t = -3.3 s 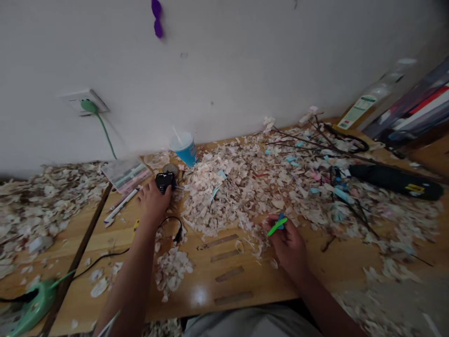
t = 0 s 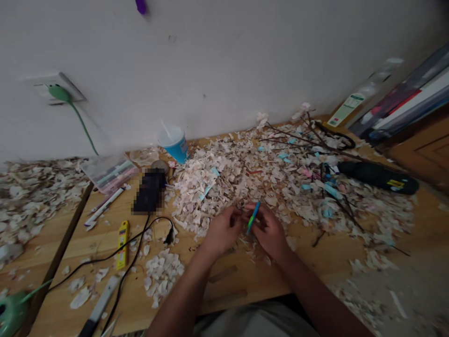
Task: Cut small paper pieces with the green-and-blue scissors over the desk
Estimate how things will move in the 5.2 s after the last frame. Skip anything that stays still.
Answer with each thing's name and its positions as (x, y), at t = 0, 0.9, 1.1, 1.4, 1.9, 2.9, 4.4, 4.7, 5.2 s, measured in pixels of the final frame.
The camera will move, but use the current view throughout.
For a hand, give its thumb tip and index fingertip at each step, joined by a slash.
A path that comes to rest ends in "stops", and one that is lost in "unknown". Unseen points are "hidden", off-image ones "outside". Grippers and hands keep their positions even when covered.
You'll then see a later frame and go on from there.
green-and-blue scissors: (253, 218) (257, 212) (260, 212) (269, 212) (267, 213) (238, 214) stops
small pale paper piece: (241, 216) (245, 216) (247, 216) (255, 212) (254, 214) (230, 208) (230, 206) stops
left hand: (241, 221)/(244, 220) (243, 212)/(245, 209) (243, 212)/(247, 208) (247, 217)/(245, 204) (252, 225)/(253, 209) (232, 207)/(228, 204) (231, 207)/(229, 206) (229, 206)/(229, 206) (227, 205)/(228, 207)
right hand: (250, 221)/(246, 208) (253, 217)/(252, 206) (253, 215)/(255, 205) (259, 210)/(262, 203) (257, 214)/(260, 204) (242, 227)/(242, 212) (243, 225)/(241, 214) stops

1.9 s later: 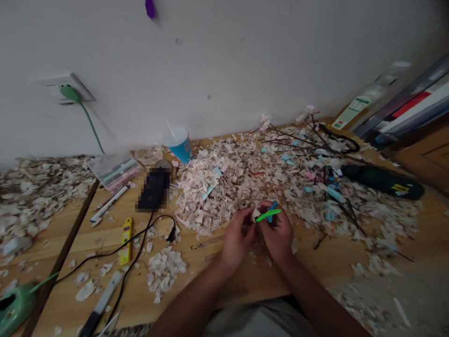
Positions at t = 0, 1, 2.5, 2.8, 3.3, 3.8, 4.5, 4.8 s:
green-and-blue scissors: (269, 213) (239, 214) stops
small pale paper piece: (255, 214) (232, 208) (232, 206) (232, 205) (230, 204) (232, 204) (227, 212) (228, 208)
left hand: (253, 225)/(255, 210) (234, 207)/(230, 204) (233, 207)/(231, 206) (232, 206)/(231, 206) (230, 204)/(230, 206) (233, 205)/(230, 205) (224, 217)/(230, 214) (232, 211)/(230, 208)
right hand: (259, 215)/(262, 204) (244, 227)/(244, 212) (244, 225)/(243, 214) (245, 224)/(242, 215) stops

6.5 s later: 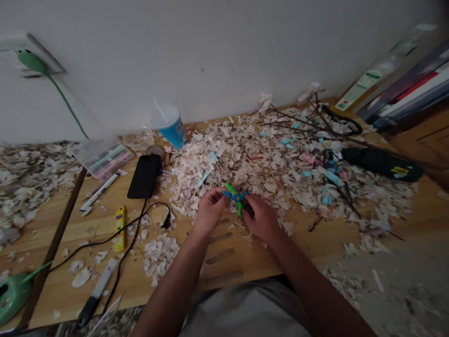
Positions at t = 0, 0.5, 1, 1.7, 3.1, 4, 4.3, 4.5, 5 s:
left hand: (232, 195)/(229, 194) (230, 193)/(228, 193) (232, 198)/(229, 196) (231, 197)/(227, 195) (231, 196)/(227, 192) (227, 193)/(226, 192) (227, 194)/(225, 193) (227, 195)/(226, 193) (223, 198)/(224, 196)

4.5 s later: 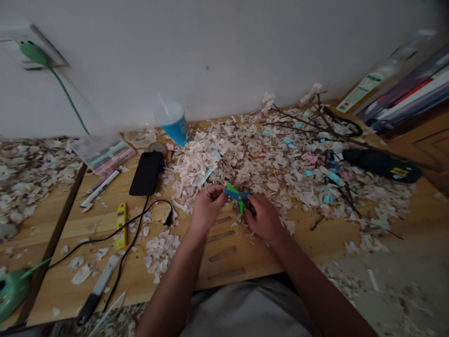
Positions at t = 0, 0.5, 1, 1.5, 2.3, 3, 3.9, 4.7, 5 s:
green-and-blue scissors: (240, 198) (239, 197) (240, 199) (266, 205) (331, 221) (326, 222) (324, 220) (322, 220) (316, 218)
left hand: (231, 192)/(229, 191) (227, 196)/(228, 194) (228, 200)/(228, 201) (233, 202)/(236, 201) (237, 235)/(238, 231) (253, 261)/(260, 245) unknown

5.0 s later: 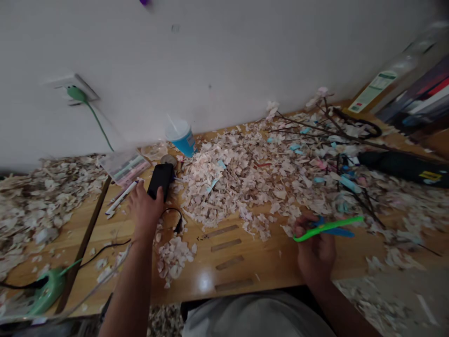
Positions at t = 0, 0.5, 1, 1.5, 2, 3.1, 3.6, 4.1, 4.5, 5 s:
green-and-blue scissors: (324, 227) (322, 223) (317, 221) (314, 220) (309, 219) (307, 218) (308, 217) (307, 217) (303, 217) (302, 231)
grey-and-white earbud case: (168, 161) (168, 161) (168, 161) (168, 161) (168, 161) (168, 161) (168, 161) (168, 156) (168, 151) (164, 155)
left hand: (161, 189)/(144, 182) (171, 178)/(156, 176) (159, 180)/(158, 173) (157, 177)/(155, 174) (160, 169)/(164, 164) (171, 179)/(152, 166) (172, 179)/(156, 163) (179, 159)/(167, 156) (178, 157)/(166, 149) (174, 164)/(158, 144)
right hand: (296, 227)/(304, 221) (294, 226)/(303, 216) (292, 226)/(301, 217) (290, 225)/(299, 215) (288, 224)/(295, 215) (286, 225)/(292, 215) stops

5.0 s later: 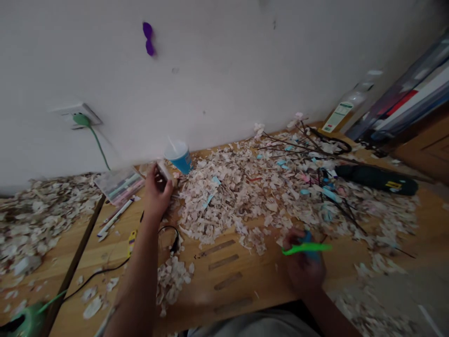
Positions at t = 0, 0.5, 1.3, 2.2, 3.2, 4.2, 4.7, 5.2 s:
green-and-blue scissors: (295, 242) (295, 259) (251, 268) (248, 260) (257, 238) (273, 249) (283, 253) (288, 260)
grey-and-white earbud case: (163, 173) (221, 254) (231, 265) (235, 257) (231, 253) (224, 254) stops
left hand: (172, 182)/(158, 164) (219, 274)/(229, 248) (239, 285)/(227, 247) (243, 283)/(231, 247) (223, 254)/(222, 239) unknown

